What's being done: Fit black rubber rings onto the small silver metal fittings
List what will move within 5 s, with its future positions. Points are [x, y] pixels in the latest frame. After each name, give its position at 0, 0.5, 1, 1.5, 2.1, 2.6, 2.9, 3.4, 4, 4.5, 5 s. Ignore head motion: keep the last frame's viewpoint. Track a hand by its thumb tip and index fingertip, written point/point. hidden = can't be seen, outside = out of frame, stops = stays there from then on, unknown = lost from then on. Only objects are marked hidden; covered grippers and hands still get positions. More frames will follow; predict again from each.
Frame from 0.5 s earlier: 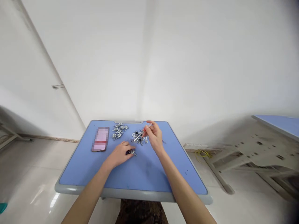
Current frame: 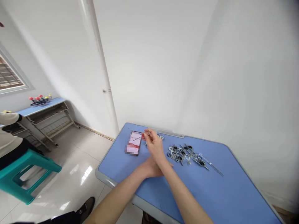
thin silver metal tool: [140, 138] [136, 137] [136, 137] [137, 137] [145, 136] [152, 151] [152, 153] [148, 149] [161, 134] [184, 165] [177, 164]
right hand: [145, 133]/[144, 131] [142, 135]/[139, 133] [141, 135]/[138, 134] [141, 135]/[138, 134] [145, 133]/[144, 130] [151, 132]/[149, 132] [150, 134]/[147, 133] [148, 133]/[147, 133] [159, 130]/[161, 128] [186, 153]/[186, 149] [181, 156]/[179, 150]

